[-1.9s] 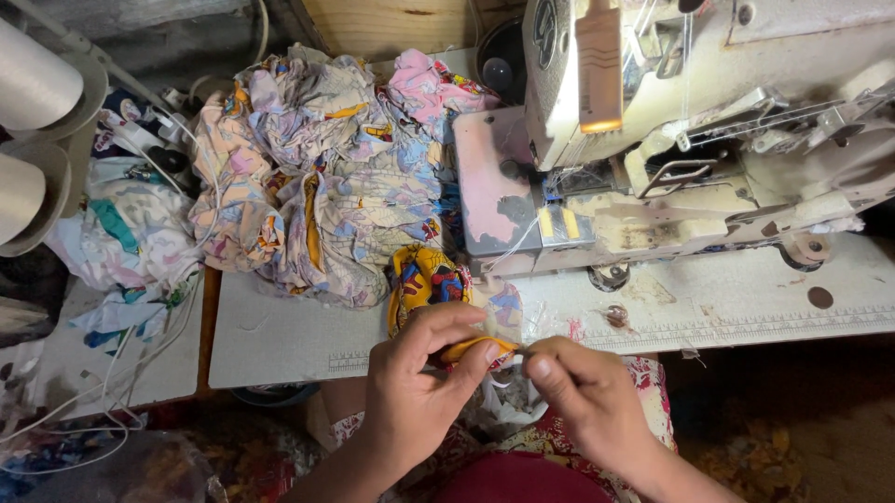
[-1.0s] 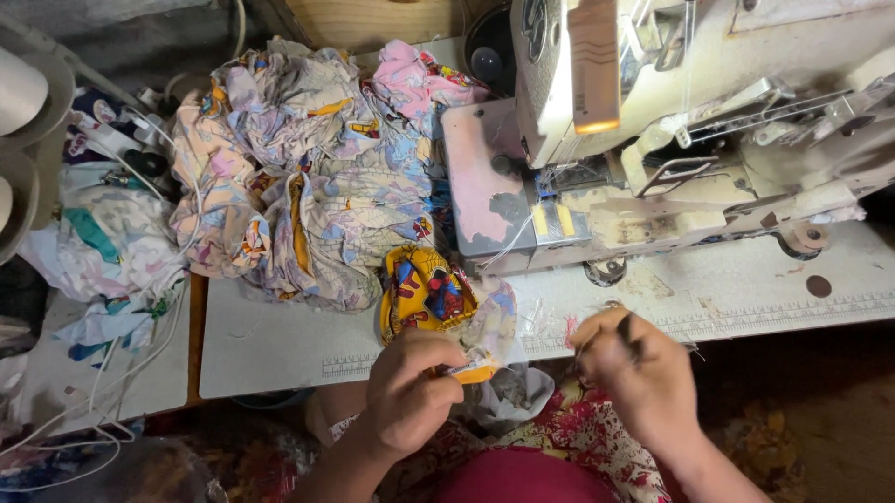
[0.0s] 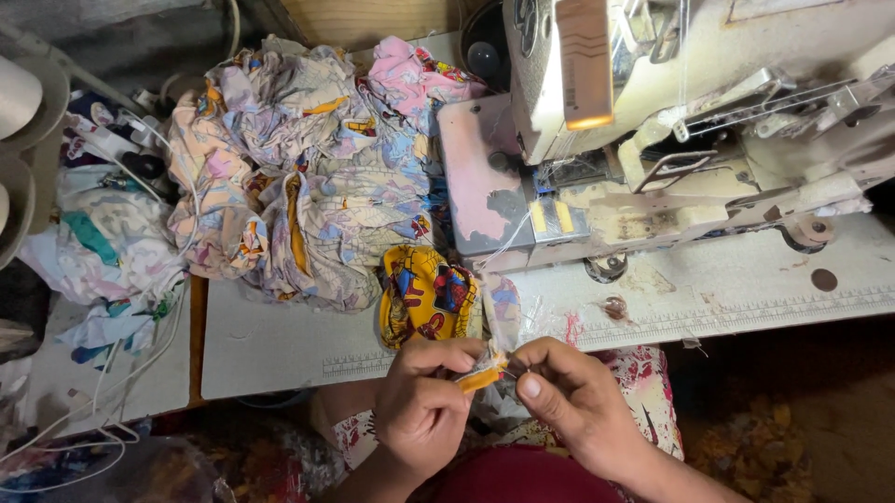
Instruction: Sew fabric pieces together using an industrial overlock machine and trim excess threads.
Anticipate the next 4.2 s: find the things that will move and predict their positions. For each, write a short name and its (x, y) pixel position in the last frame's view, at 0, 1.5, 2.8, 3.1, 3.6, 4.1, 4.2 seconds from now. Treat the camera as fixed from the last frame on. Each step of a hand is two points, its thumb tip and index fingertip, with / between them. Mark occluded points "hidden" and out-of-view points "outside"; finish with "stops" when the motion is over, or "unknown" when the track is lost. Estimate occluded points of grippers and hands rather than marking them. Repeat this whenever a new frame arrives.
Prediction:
yellow Spider-Man print garment: (436, 305) (459, 299) (414, 458) (408, 456) (488, 459) (533, 433) (536, 424)
red-handled thread snips: (517, 370) (714, 257) stops
left hand: (472, 375)/(462, 397) (401, 321)/(386, 319) (354, 379)/(374, 390) (363, 417)/(367, 449) (440, 419)/(445, 420) (513, 422)/(529, 416) (488, 395)/(505, 408)
right hand: (520, 379)/(512, 381) (633, 300)/(664, 277) (539, 455)/(513, 422) outside/(435, 446) (577, 478)/(571, 434) (595, 470)/(588, 428) (601, 445)/(577, 391)

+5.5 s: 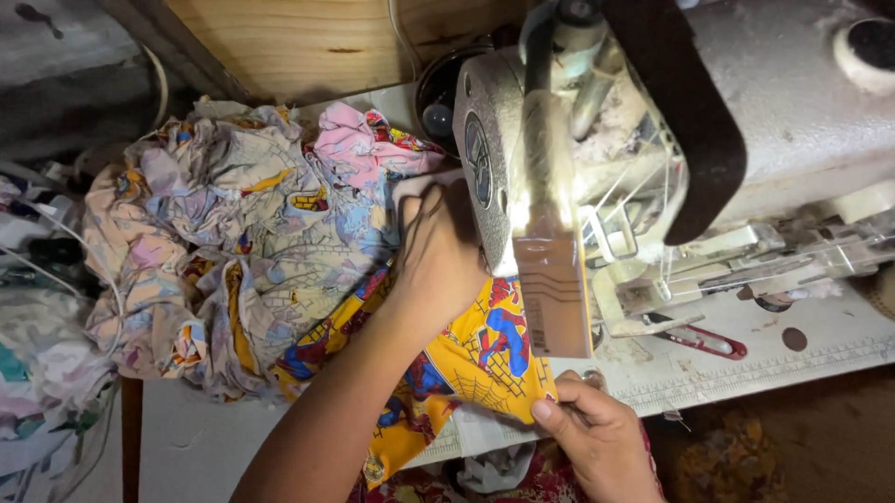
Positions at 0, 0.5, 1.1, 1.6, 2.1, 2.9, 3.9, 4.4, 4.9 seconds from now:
yellow Spider-Man print garment: (461, 356) (460, 352) (445, 340) (472, 386) (447, 377) (435, 364) (448, 365) (451, 342) (453, 340)
left hand: (489, 235)/(492, 208) (484, 226)/(484, 184) (429, 227)/(429, 178) (389, 497)/(416, 403) (338, 474)/(338, 390) (355, 447)/(335, 427) (391, 451)/(385, 440) (392, 253)/(410, 281) (404, 288)/(401, 269)
right hand: (535, 407)/(523, 395) (532, 400)/(523, 382) (530, 373)/(517, 353) (558, 435)/(546, 416) (541, 420)/(536, 408) (526, 376)/(522, 377) (519, 361)/(517, 370) stops

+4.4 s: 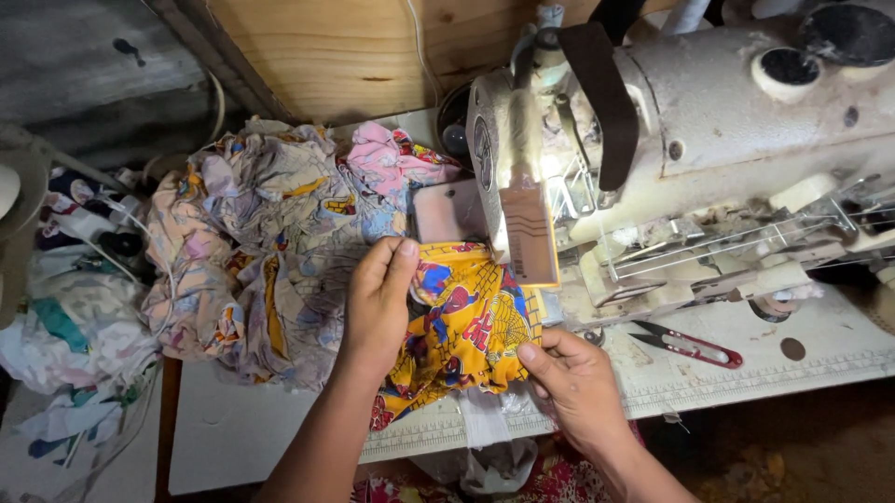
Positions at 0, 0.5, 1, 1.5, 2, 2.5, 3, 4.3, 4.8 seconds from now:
yellow Spider-Man print garment: (459, 328) (461, 327) (448, 342) (444, 342) (429, 348) (436, 356) (438, 377) (425, 321) (501, 281)
left hand: (410, 244)/(424, 271) (419, 275)/(417, 260) (359, 416)/(380, 356) (329, 402)/(358, 357) (326, 430)/(334, 374) (339, 412)/(337, 408) (335, 434)/(331, 453) (335, 355)/(324, 339) (491, 237)/(486, 229)
right hand: (523, 350)/(522, 360) (525, 351)/(524, 356) (550, 384)/(541, 374) (529, 365)/(524, 363) (535, 359)/(529, 357) (530, 371)/(523, 363) (524, 356)/(520, 358) (535, 325)/(521, 353) unknown

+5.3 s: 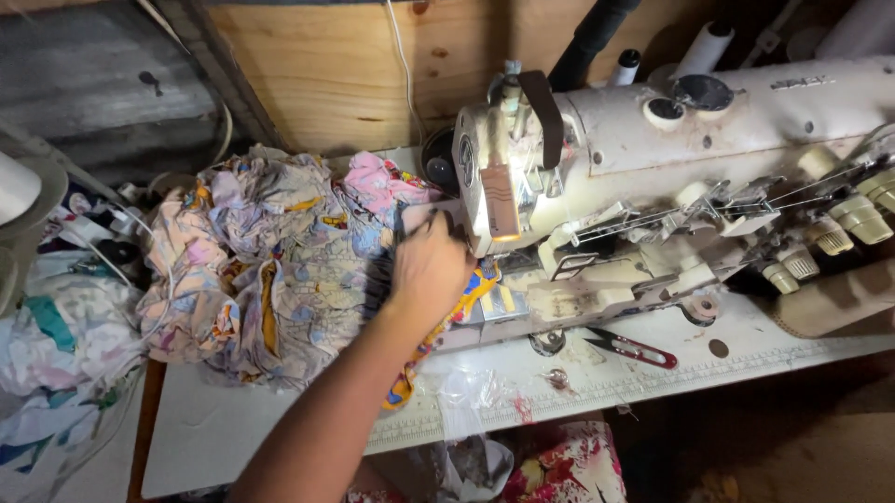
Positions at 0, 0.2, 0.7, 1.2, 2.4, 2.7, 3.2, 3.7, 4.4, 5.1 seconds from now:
yellow Spider-Man print garment: (464, 300) (431, 289) (410, 361) (391, 366) (406, 377) (406, 380) (403, 382) (427, 395) (428, 401) (426, 403)
red-handled thread snips: (631, 349) (631, 349) (628, 343) (453, 373) (470, 426) (468, 429) (465, 435) (496, 432) (482, 429) (500, 426)
left hand: (466, 258)/(454, 246) (425, 222)/(419, 211) (431, 348)/(433, 333) (430, 399)/(442, 400) (433, 427)/(467, 397) (432, 430)/(468, 403) (437, 437)/(475, 411) (425, 419)/(418, 373) (433, 410)/(421, 364) (445, 424)/(428, 364)
right hand: (843, 402)/(844, 390) (791, 400)/(755, 387) (636, 348)/(627, 332) (454, 384)/(470, 377) (474, 433)/(462, 437) (474, 425)/(481, 456) (468, 442)/(459, 437) (472, 431)/(469, 432) (483, 438)/(484, 449) (498, 452)/(486, 420)

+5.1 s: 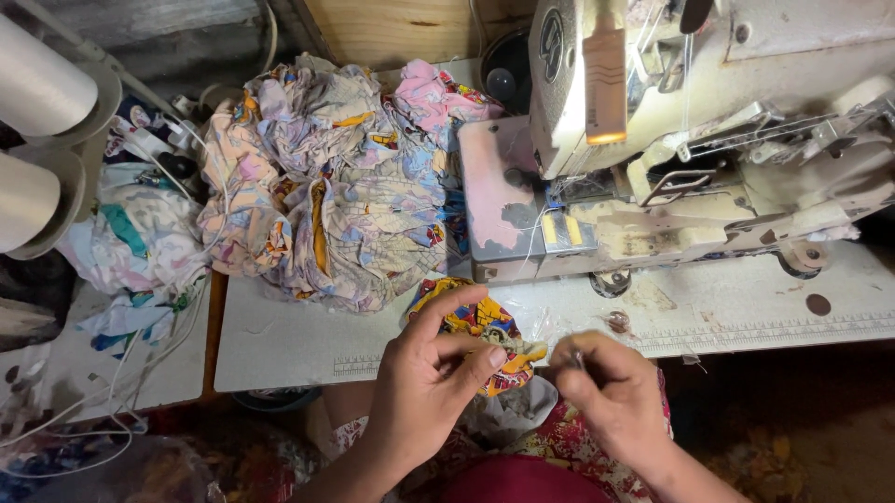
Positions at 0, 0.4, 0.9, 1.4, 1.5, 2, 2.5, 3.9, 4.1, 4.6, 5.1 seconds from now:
red-handled thread snips: (578, 363) (647, 327) (690, 305) (764, 285) stops
peach and orange print garment: hidden hidden (259, 235) (136, 109) (177, 184) (377, 426) (425, 305) (420, 306) (415, 305) (436, 302) (445, 315)
left hand: (502, 356)/(486, 293) (447, 375)/(457, 344) (232, 216)/(237, 211) outside outside (198, 271)/(204, 300) (562, 380)/(555, 367) (579, 381)/(579, 371) (583, 338)/(581, 312) (568, 407)/(535, 401) (500, 388)/(485, 391)
right hand: (559, 390)/(543, 356) (738, 369)/(745, 372) (692, 322)/(692, 300) (565, 356)/(560, 337) (479, 387)/(483, 374) (493, 441)/(502, 442) (591, 391)/(591, 378) (617, 377)/(637, 329) (561, 379)/(563, 382) (571, 388)/(567, 387) (565, 392)/(569, 414)

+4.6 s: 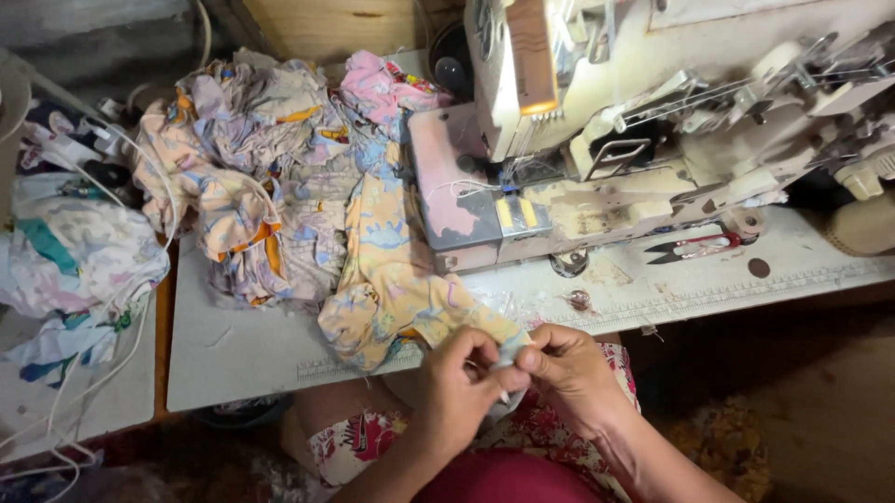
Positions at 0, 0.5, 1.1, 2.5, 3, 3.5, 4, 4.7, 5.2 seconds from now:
peach and orange print garment: (389, 279) (400, 292) (406, 286) (428, 271) (470, 224) (473, 258) (505, 276) (418, 265) (459, 222)
left hand: (521, 369)/(490, 366) (456, 358)/(443, 362) (468, 359)/(480, 337) (468, 353)/(471, 333) (481, 152)/(472, 159) (477, 167)/(471, 162) (498, 256)/(486, 257) (435, 349)/(424, 328) (463, 144)/(451, 150)
right hand: (524, 352)/(521, 352) (519, 356)/(524, 378) (515, 353)/(538, 386) (531, 359)/(527, 331) (508, 231)/(497, 257) (530, 258)/(516, 287) (526, 278)/(523, 274) (513, 330)/(498, 311) (498, 224)/(490, 258)

